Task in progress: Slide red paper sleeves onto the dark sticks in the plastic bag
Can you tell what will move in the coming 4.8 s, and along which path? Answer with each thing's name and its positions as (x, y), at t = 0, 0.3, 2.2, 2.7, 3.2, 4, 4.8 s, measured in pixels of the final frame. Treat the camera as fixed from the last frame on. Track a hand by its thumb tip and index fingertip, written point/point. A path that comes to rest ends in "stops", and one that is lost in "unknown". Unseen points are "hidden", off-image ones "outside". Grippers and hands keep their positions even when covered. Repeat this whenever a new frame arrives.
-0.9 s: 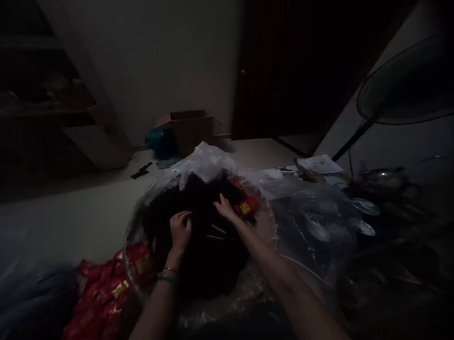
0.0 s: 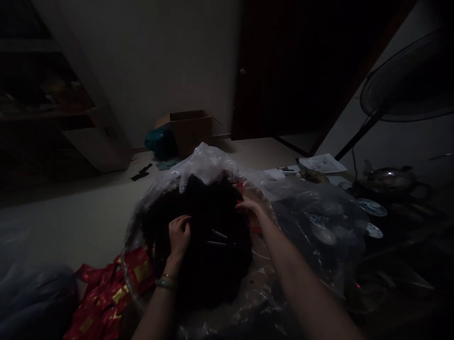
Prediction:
red pouch with gold label: hidden hidden hidden hidden hidden (193, 244) (190, 263)
red pouch with gold label: hidden hidden (210, 205) (214, 216) stops
left hand: (186, 222)/(191, 218) (187, 222)/(191, 218) (189, 220)/(188, 213) (201, 221)/(194, 207) (198, 220)/(190, 206) (186, 255)/(187, 234) (193, 265)/(187, 251)

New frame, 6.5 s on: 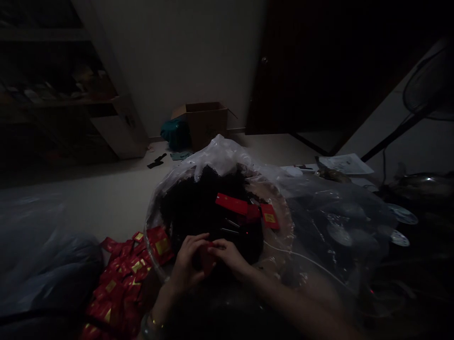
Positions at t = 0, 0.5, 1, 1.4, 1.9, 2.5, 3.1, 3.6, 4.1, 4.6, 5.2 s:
red pouch with gold label: (206, 257) (196, 251) (196, 235) (198, 238) (196, 231) (200, 233) (197, 236) (197, 237) (197, 235) (200, 234) (196, 233)
red pouch with gold label: (233, 204) (233, 204) (233, 204) (233, 204) (233, 204) (233, 204) (233, 204) (237, 206) (252, 204) stops
handful of dark tea leaves: hidden hidden hidden hidden hidden hidden hidden hidden hidden (216, 202) (211, 214)
left hand: (211, 261)/(211, 244) (200, 254)/(197, 232) (196, 244)/(190, 227) (191, 251)/(188, 237) (199, 235)/(194, 219) (202, 239)/(196, 225) (204, 237)/(191, 226) (204, 236)/(190, 228) (203, 235)/(190, 226) (205, 236)/(200, 224) (189, 236)/(196, 234)
right hand: (207, 250)/(208, 249) (209, 233)/(212, 236) (210, 223)/(216, 226) (206, 219)/(210, 228) (196, 233)/(199, 238) (209, 221)/(207, 220) (253, 230)/(242, 218) (225, 219)/(216, 208) (222, 218)/(210, 204) (216, 209)/(212, 200) (215, 220)/(206, 210)

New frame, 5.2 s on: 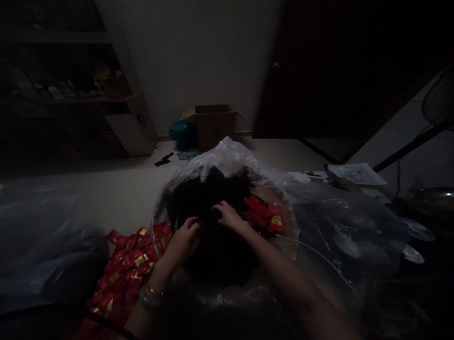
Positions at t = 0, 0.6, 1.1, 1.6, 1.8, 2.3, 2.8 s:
handful of dark tea leaves: (215, 214) (207, 213) (202, 221) (202, 221) (204, 218) hidden hidden
left hand: (194, 234)/(200, 233) (199, 229)/(205, 226) (203, 235)/(205, 236) (202, 232)/(204, 233) (205, 228)/(207, 230) (211, 228)/(215, 228) (205, 228)/(209, 228)
right hand: (219, 220)/(211, 210) (205, 220)/(201, 208) (208, 227)/(203, 226) (209, 228)/(198, 223) (209, 220)/(200, 216) (216, 224)/(208, 219) (214, 221)/(208, 211)

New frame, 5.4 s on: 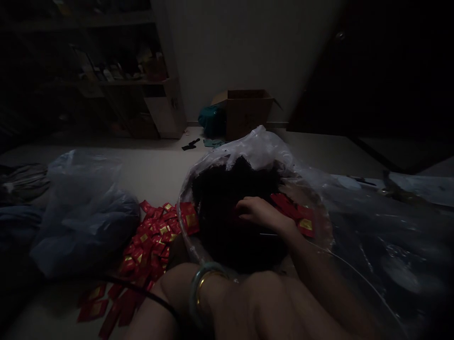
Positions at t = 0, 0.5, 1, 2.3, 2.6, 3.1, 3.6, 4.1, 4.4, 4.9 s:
red pouch with gold label: (242, 216) (241, 217) hidden (238, 213) (233, 209) (234, 210) (231, 219) (228, 222) (232, 222) (235, 222)
right hand: (242, 217)/(234, 213) (241, 218)/(234, 213) (242, 215)/(234, 213) (241, 213)/(235, 206) (244, 202)/(240, 199) (249, 194)/(245, 189) (238, 222)/(237, 218) (235, 224)/(236, 220) (235, 222)/(237, 221) (240, 217)/(236, 210)

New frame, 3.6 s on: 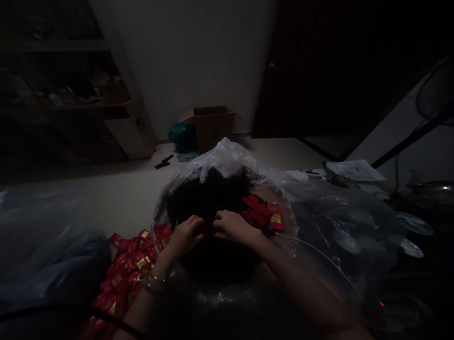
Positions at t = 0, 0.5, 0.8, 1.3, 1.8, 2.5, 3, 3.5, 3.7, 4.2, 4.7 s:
red pouch with gold label: (208, 232) (206, 236) (209, 235) (211, 234) (219, 246) (218, 241) (213, 238) (218, 243) (220, 245) stops
black corded heat sealer: hidden hidden hidden hidden hidden (243, 232) (244, 222) (225, 222) stops
left hand: (202, 232)/(206, 224) (200, 236)/(197, 238) (204, 235)/(205, 239) (206, 231)/(209, 230) (217, 222)/(214, 226) (228, 233)/(226, 231) (224, 232)/(221, 229) (230, 238)/(226, 232) (231, 240)/(226, 231) stops
right hand: (215, 234)/(214, 230) (212, 236)/(214, 232) (212, 234)/(214, 233) (215, 228)/(211, 222) (217, 222)/(218, 220) (236, 226)/(234, 218) (249, 234)/(245, 219) (228, 229)/(224, 223) stops

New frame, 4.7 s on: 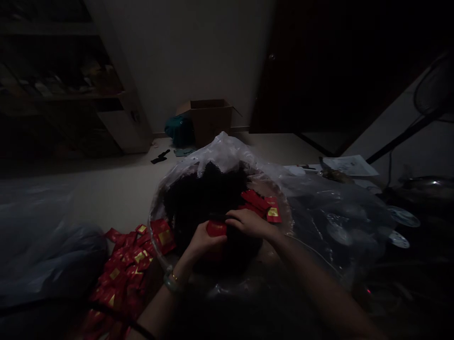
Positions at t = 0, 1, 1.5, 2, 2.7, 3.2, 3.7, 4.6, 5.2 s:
red pouch with gold label: (216, 242) (208, 235) (216, 236) (216, 227) (216, 229) (203, 226) (154, 223) hidden hidden
red pouch with gold label: (255, 200) (255, 200) (255, 200) (255, 200) (255, 200) (252, 198) (251, 197) (220, 208) (226, 213)
black corded heat sealer: (222, 217) (231, 213) (229, 225) (229, 225) (229, 225) (229, 225) (229, 225) (229, 225) hidden
left hand: (227, 238)/(222, 227) (214, 217)/(212, 217) (211, 212)/(211, 224) (211, 217)/(208, 213) (211, 217)/(211, 217) (199, 208)/(201, 210) (176, 200)/(185, 198) (219, 212)/(213, 212) (226, 227)/(220, 208)
right hand: (226, 222)/(223, 220) (230, 219)/(229, 214) (214, 214)/(216, 215) (221, 213)/(221, 216) (220, 219)/(221, 216) (257, 202)/(258, 194) (258, 199)/(253, 194) (231, 205)/(231, 192) (233, 204)/(230, 194)

